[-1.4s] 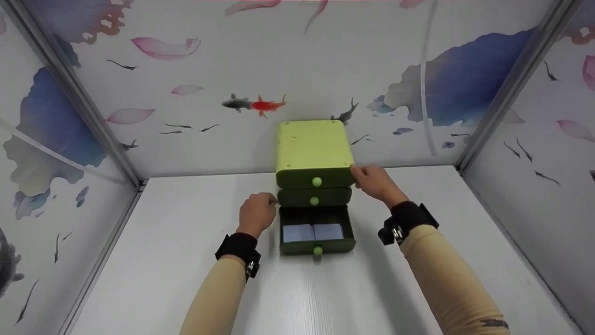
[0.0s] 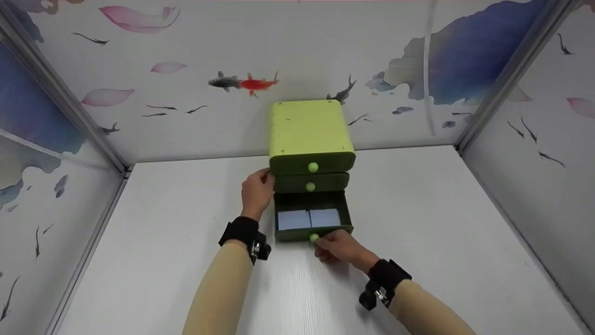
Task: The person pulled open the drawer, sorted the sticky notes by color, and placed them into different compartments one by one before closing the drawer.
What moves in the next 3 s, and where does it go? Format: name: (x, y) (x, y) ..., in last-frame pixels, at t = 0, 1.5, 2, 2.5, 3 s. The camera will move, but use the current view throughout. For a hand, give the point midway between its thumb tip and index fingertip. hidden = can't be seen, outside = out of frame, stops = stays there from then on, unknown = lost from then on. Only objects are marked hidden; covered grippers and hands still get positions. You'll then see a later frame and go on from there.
dark green drawer with round knob: (313, 222) (310, 204) (309, 200) (310, 197) hidden
right hand: (319, 246) (311, 219) (310, 210) (310, 207) unknown

